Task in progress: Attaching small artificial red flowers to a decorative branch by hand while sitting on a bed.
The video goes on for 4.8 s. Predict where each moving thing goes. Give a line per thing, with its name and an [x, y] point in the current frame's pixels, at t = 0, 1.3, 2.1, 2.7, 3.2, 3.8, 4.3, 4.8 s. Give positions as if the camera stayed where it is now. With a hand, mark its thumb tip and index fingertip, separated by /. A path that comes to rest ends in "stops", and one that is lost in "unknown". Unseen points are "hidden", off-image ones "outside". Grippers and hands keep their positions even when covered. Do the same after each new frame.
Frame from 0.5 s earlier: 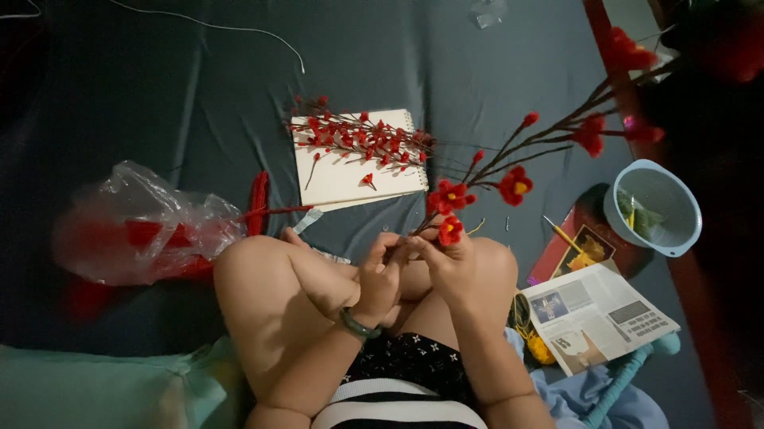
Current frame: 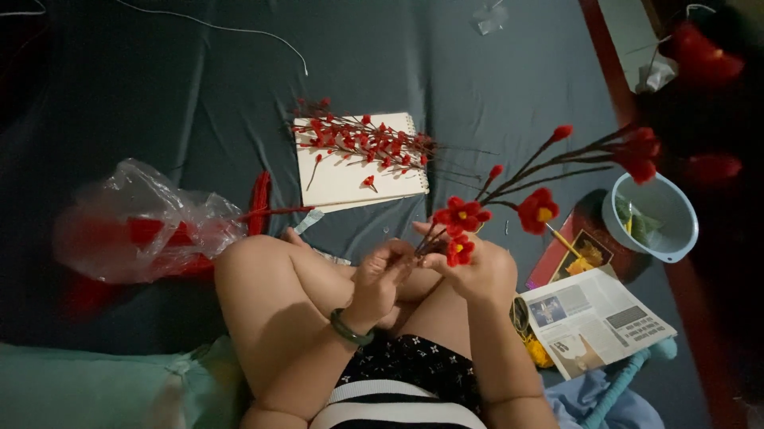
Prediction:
decorative branch with red flowers: [549, 164] [374, 97] [428, 120] [431, 123] [451, 124] [404, 108] [404, 106] [392, 99]
left hand: [414, 258]/[410, 259] [401, 236]/[394, 228] [394, 240]/[388, 245] [401, 253]/[399, 246] [384, 231]/[375, 230] [379, 234]/[376, 223] [368, 247]/[365, 231] [281, 161]/[277, 158]
right hand: [409, 253]/[427, 249] [405, 235]/[414, 243] [386, 261]/[395, 263] [394, 265]/[393, 264] [397, 258]/[398, 266] [392, 256]/[393, 261] [393, 254]/[393, 260] [391, 228]/[392, 231]

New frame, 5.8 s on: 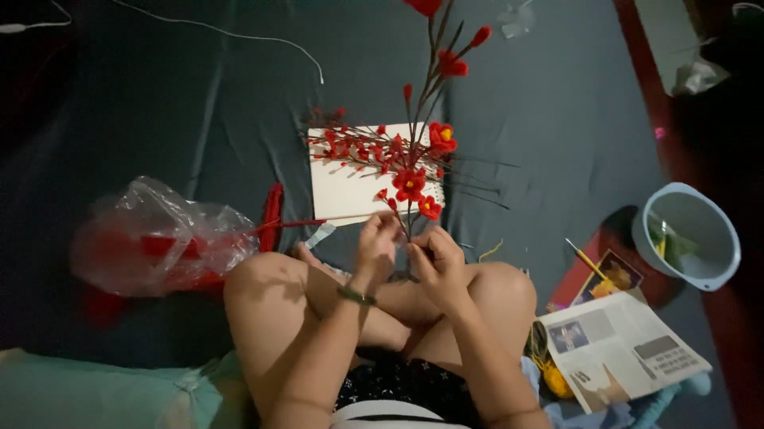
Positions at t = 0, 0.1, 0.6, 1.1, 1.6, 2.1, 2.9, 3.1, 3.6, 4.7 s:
decorative branch with red flowers: [423, 105] [440, 105] [485, 110] [491, 101] [461, 101] [485, 109] [475, 117] [465, 117] [485, 123] [453, 144]
small red bud on a stem: [396, 214] [402, 215] [419, 222] [429, 213] [416, 218] [420, 219] [411, 228] [407, 225] [412, 231] [381, 209]
left hand: [395, 219]/[395, 215] [410, 237]/[413, 241] [418, 254]/[426, 257] [422, 261]/[429, 256] [420, 261]/[427, 263] [417, 263]/[428, 268] [411, 269]/[413, 272] [407, 266]/[411, 272] [409, 270]/[406, 274] [365, 256]/[360, 253]
right hand: [412, 241]/[411, 250] [417, 245]/[417, 251] [426, 260]/[427, 262] [434, 258]/[436, 252] [428, 261]/[456, 242] [425, 263]/[441, 264] [420, 275]/[428, 266] [422, 272]/[431, 264] [418, 279]/[427, 258] [415, 277]/[398, 252]

